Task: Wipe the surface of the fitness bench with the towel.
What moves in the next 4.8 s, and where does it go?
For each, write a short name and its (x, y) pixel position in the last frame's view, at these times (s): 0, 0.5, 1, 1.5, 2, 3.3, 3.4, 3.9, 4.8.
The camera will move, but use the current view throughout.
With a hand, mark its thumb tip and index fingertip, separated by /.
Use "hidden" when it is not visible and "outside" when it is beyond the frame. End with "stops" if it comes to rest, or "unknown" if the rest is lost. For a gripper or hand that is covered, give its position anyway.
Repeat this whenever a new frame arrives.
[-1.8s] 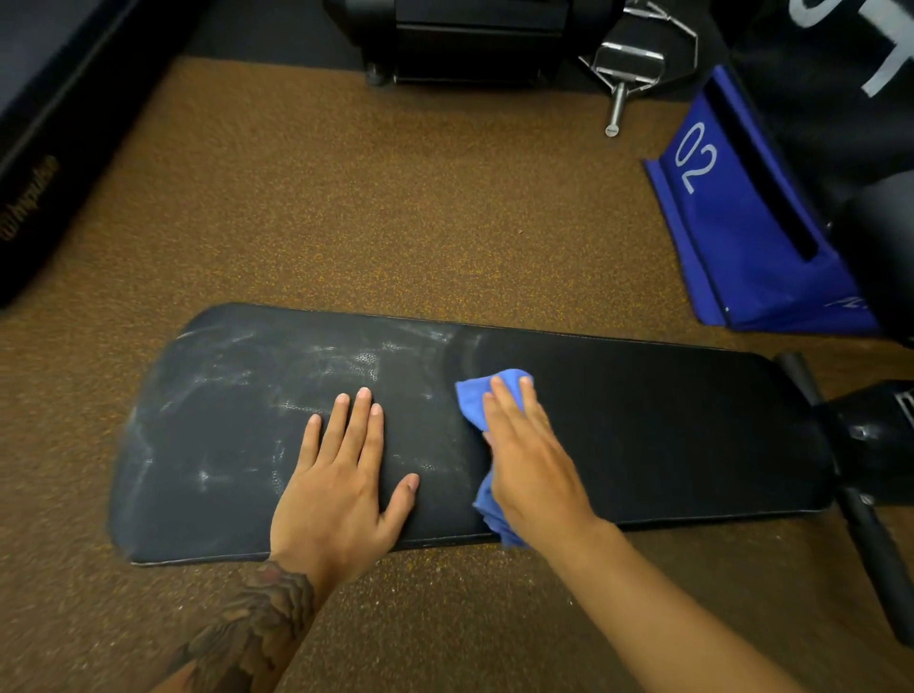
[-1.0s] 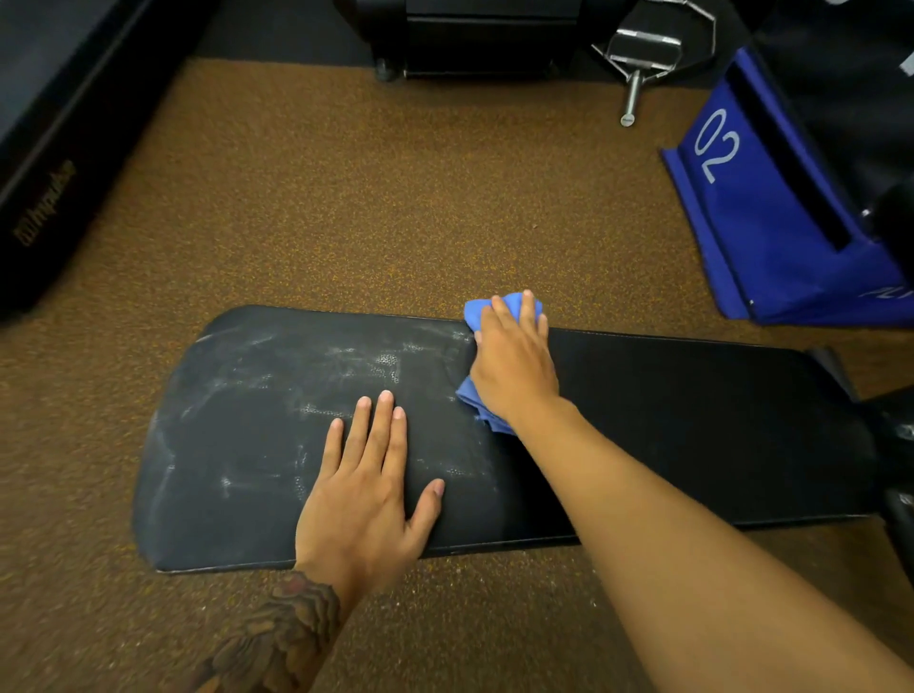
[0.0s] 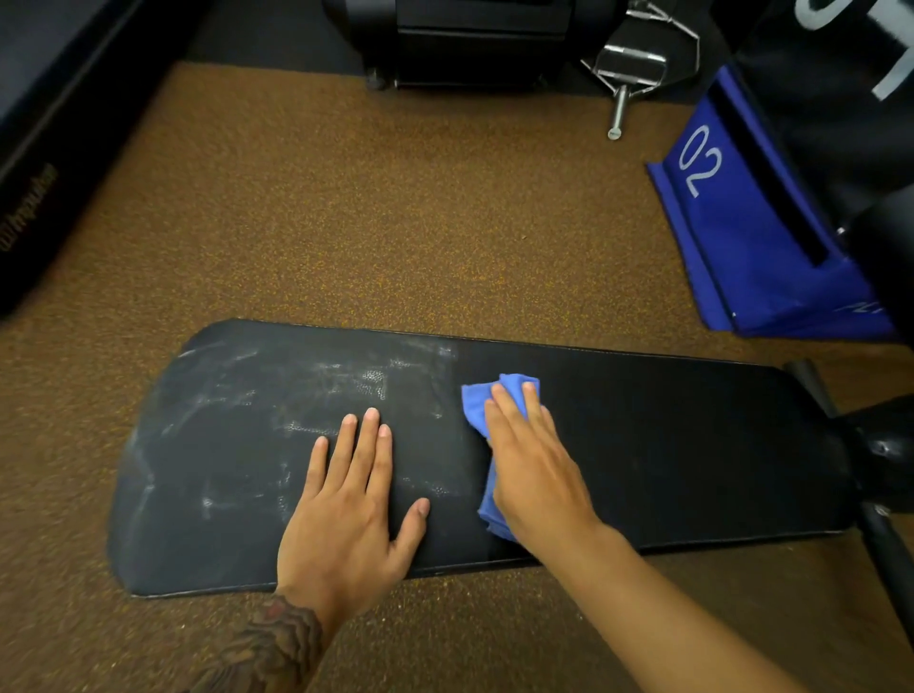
blue towel: (498, 436) (455, 473) (470, 435) (495, 498) (470, 385) (486, 426) (486, 423) (452, 410) (444, 424)
left hand: (419, 501)/(380, 433) (416, 499)/(379, 431) (412, 496)/(378, 429) (411, 496)/(378, 432) (410, 494)/(377, 430) (288, 488)/(268, 419) stops
right hand: (519, 443)/(500, 390) (463, 489)/(452, 440) (466, 455)/(467, 408) (497, 540)/(488, 472) (472, 387)/(470, 344) (470, 419)/(492, 376) (472, 415)/(488, 376) (441, 403)/(444, 363) (462, 428)/(443, 388)

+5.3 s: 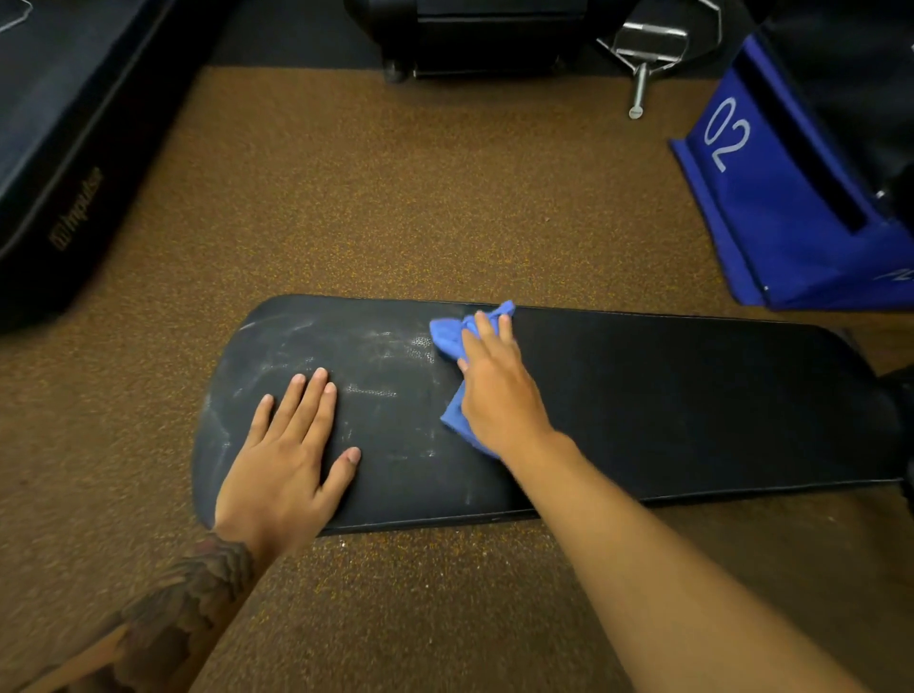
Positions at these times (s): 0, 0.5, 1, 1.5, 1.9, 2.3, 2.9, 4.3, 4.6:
blue towel: (470, 366) (504, 358) (507, 435) (484, 369) (511, 435) (494, 392) (505, 405) (465, 409) (502, 334)
right hand: (475, 364)/(471, 333) (506, 349)/(503, 321) (520, 456)/(501, 405) (489, 379)/(482, 346) (522, 451)/(511, 399) (489, 393)/(489, 356) (509, 408)/(508, 361) (486, 416)/(465, 371) (505, 326)/(506, 299)

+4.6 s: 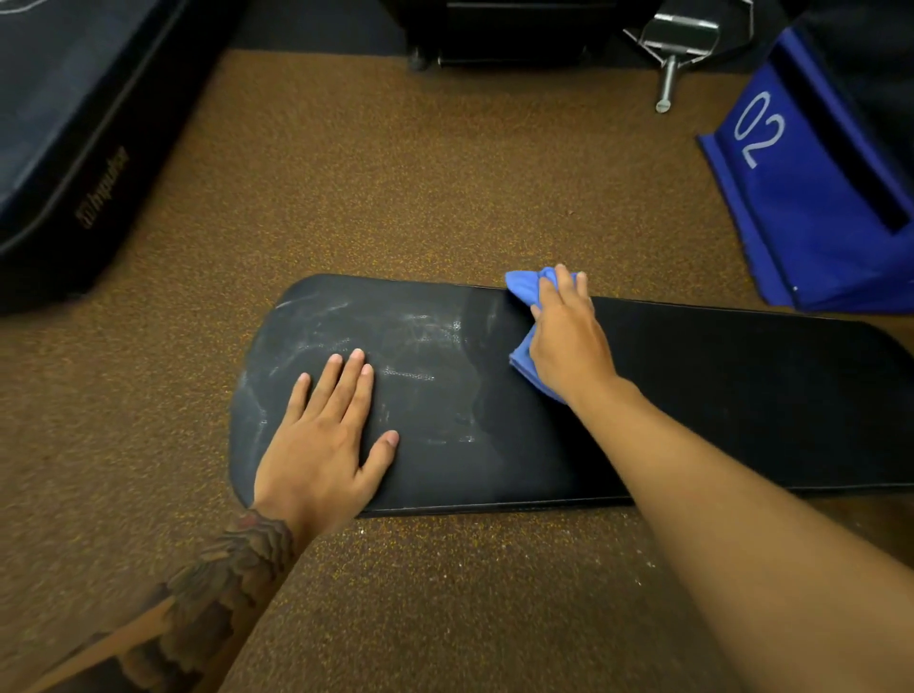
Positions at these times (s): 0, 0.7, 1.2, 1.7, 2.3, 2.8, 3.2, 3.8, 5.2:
blue towel: (540, 321) (498, 401) (498, 351) (524, 412) (485, 488) (471, 431) (510, 380) (487, 381) (449, 446)
right hand: (544, 314)/(545, 287) (518, 421)/(498, 376) (502, 350)/(496, 315) (535, 425)/(521, 375) (505, 525)/(483, 461) (488, 467)/(470, 409) (525, 398)/(510, 347) (509, 388)/(482, 353) (462, 467)/(441, 416)

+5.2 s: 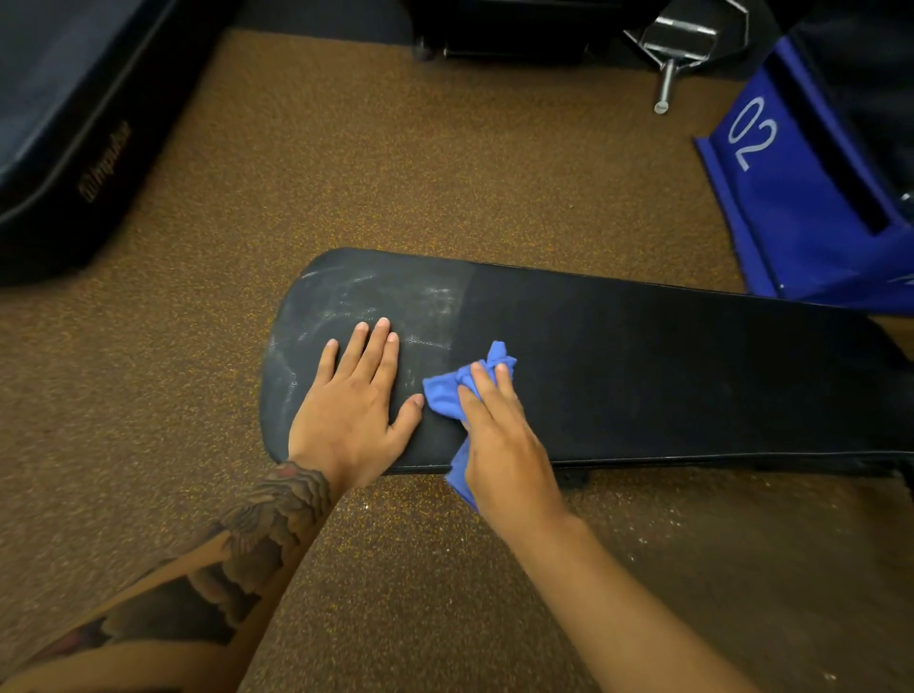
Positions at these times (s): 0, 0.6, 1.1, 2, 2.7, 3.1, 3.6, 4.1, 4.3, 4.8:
blue towel: (471, 410) (477, 413) (475, 411) (455, 395) (460, 351) (441, 375) (460, 285) (479, 314) (470, 282) (515, 303)
left hand: (417, 394)/(390, 334) (330, 378)/(305, 319) (333, 383)/(306, 326) (334, 388)/(317, 326) stops
right hand: (483, 430)/(464, 382) (489, 433)/(474, 386) (484, 429)/(475, 383) (467, 407)/(457, 353) (474, 352)/(467, 301) (467, 388)/(445, 331) (471, 290)/(461, 264) (491, 317)/(483, 276) (483, 280)/(474, 260) (530, 302)/(525, 260)

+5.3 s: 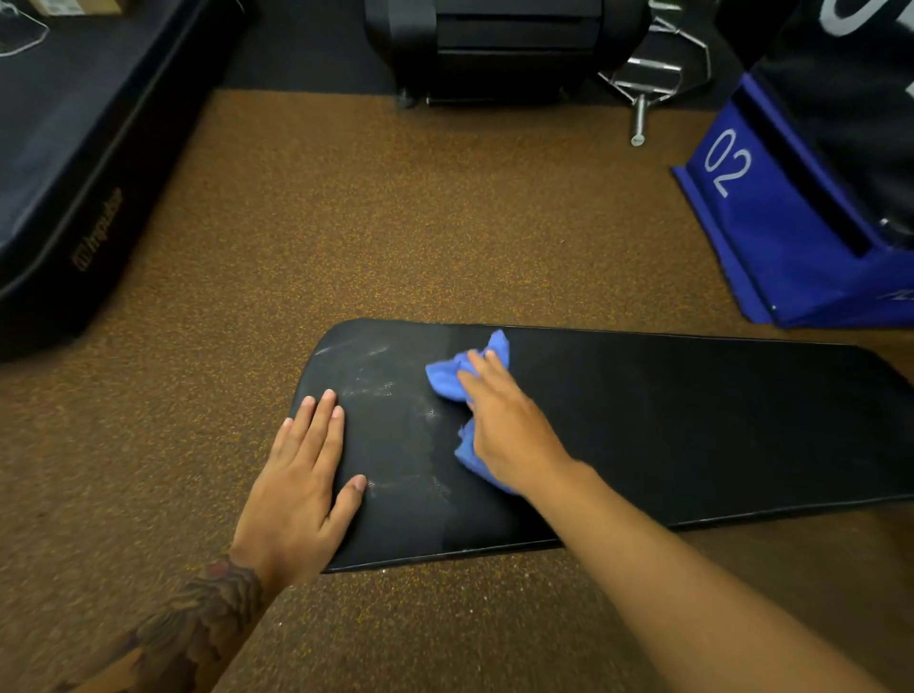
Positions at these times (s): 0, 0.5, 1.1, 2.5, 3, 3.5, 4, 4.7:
blue towel: (474, 400) (458, 386) (470, 397) (458, 369) (462, 416) (423, 383) (459, 343) (456, 375)
right hand: (487, 410)/(469, 366) (466, 397)/(455, 360) (480, 410)/(473, 361) (456, 375)/(463, 321) (478, 426)/(460, 374) (443, 388)/(417, 356) (470, 348)/(459, 315) (462, 378)/(461, 333)

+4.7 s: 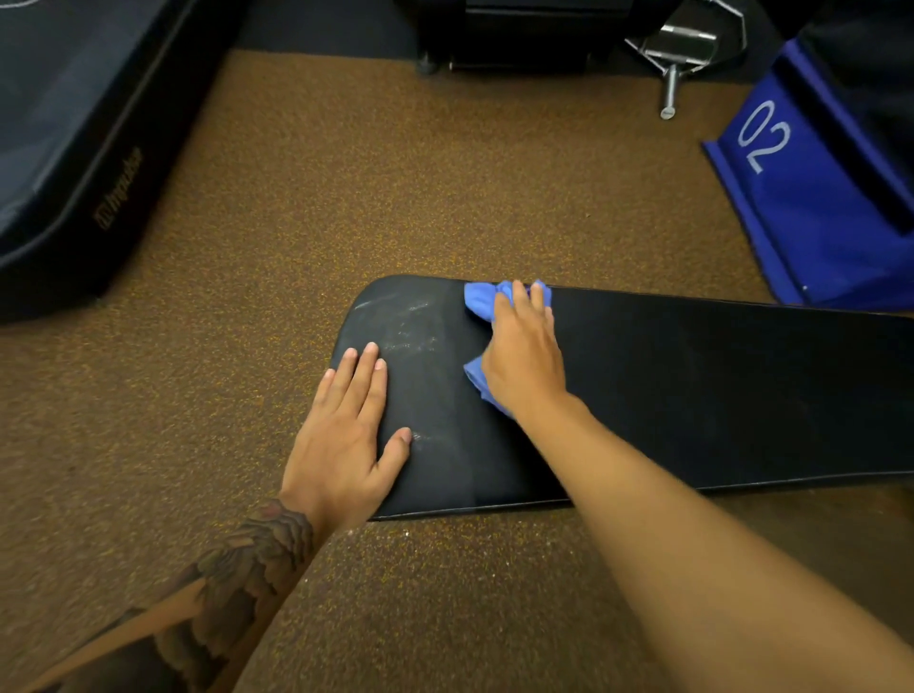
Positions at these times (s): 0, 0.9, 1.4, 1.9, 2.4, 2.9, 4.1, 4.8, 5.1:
blue towel: (501, 332) (481, 324) (494, 321) (456, 351) (457, 355) (470, 383) (445, 334) (429, 358) (400, 376)
left hand: (406, 427)/(383, 359) (406, 427)/(384, 359) (405, 428)/(383, 359) (406, 428)/(380, 360) (408, 426)/(379, 358) (406, 427)/(379, 357) (346, 379)/(363, 364) (344, 377)/(356, 361) (346, 373)/(357, 358)
right hand: (508, 334)/(507, 289) (481, 343)/(469, 289) (490, 329)/(491, 276) (455, 376)/(433, 318) (469, 334)/(456, 292) (451, 395)/(480, 341) (458, 349)/(452, 308) (422, 401)/(438, 328) (401, 419)/(410, 346)

